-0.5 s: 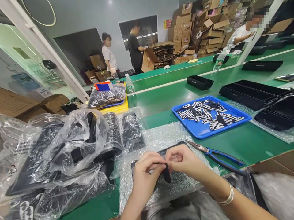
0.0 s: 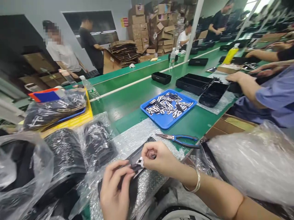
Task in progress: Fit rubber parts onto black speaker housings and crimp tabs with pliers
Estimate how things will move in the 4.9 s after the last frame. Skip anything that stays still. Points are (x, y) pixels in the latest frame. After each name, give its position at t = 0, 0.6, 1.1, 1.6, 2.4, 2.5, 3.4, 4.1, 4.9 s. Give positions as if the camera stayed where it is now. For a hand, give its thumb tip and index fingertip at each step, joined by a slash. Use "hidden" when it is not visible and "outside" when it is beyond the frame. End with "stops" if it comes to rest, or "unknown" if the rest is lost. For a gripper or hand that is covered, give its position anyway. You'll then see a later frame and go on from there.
black speaker housing: (131, 166) (129, 165) (122, 182) (126, 179) (128, 176) (128, 176) (126, 178) (124, 179) (134, 159)
black rubber button strip: (134, 169) (120, 174) (132, 166) (130, 163) (130, 159) (131, 159) (137, 169) (137, 172) (134, 160)
left hand: (126, 170)/(131, 174) (126, 167)/(116, 170) (128, 168)/(114, 170) (124, 167)/(115, 166) (122, 165)/(113, 164) (122, 165)/(112, 164) (131, 179)/(130, 174) (132, 183)/(134, 178) (124, 176)/(125, 154)
right hand: (144, 162)/(144, 162) (194, 165)/(197, 165) (139, 165)/(138, 162) (135, 159)/(136, 159) (134, 151)/(141, 153) (134, 152)/(141, 153) (143, 161)/(146, 164) (145, 168)/(144, 170) (185, 145)/(181, 137)

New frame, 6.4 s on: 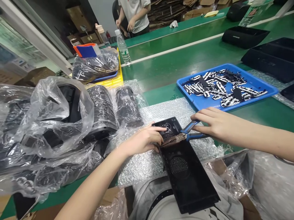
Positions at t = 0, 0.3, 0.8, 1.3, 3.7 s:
black speaker housing: (185, 164) (187, 164) (187, 162) (185, 162) (179, 123)
blue-handled pliers: (186, 134) (197, 143) (205, 158) (202, 159) hidden
left hand: (160, 147)/(160, 150) (163, 150)/(160, 151) (163, 158)/(170, 155) (171, 171)/(169, 171) (179, 137)/(174, 115)
right hand: (200, 125)/(195, 130) (217, 139)/(216, 144) (228, 151)/(215, 150) (225, 152)/(223, 158) unknown

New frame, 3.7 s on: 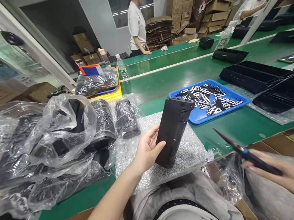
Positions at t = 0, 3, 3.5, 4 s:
black speaker housing: (174, 131) (163, 59) stops
black speaker housing: (127, 119) hidden (179, 140) (134, 153)

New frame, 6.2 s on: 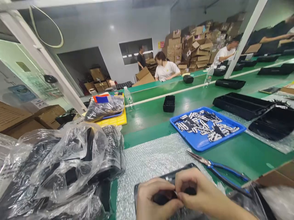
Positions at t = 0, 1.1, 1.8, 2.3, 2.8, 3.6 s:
black speaker housing: (168, 182) (168, 182) (168, 188) (171, 186) (173, 185) (173, 194)
black rubber button strip: (169, 196) (175, 188) (169, 180) (164, 175) (168, 175) (175, 193)
right hand: (179, 200)/(178, 203) (181, 177)/(185, 187) (167, 183)/(162, 179) (165, 175)/(165, 176) (171, 169)/(178, 174) (181, 186)/(189, 195)

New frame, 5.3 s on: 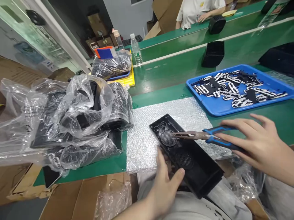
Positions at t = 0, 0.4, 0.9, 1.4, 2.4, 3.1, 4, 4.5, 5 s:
black speaker housing: hidden (186, 157) (186, 157) (190, 156) (188, 154) (189, 155) (189, 155) (180, 143) (176, 138)
blue-handled pliers: (208, 136) (187, 134) (185, 132) (199, 138) (204, 149) (206, 150) (206, 153) (218, 147) (230, 142)
right hand: (233, 141)/(216, 137) (208, 125)/(194, 129) (198, 125)/(195, 128) (221, 131)/(209, 134) (219, 138)/(218, 143) (225, 139)/(214, 143) (225, 141)/(215, 145) unknown

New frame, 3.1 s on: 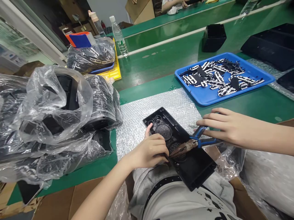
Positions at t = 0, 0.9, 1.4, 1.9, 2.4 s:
black speaker housing: (179, 148) (179, 148) (170, 137) (166, 133) (159, 126)
blue-handled pliers: (195, 142) (195, 144) (206, 137) (216, 130) (214, 127)

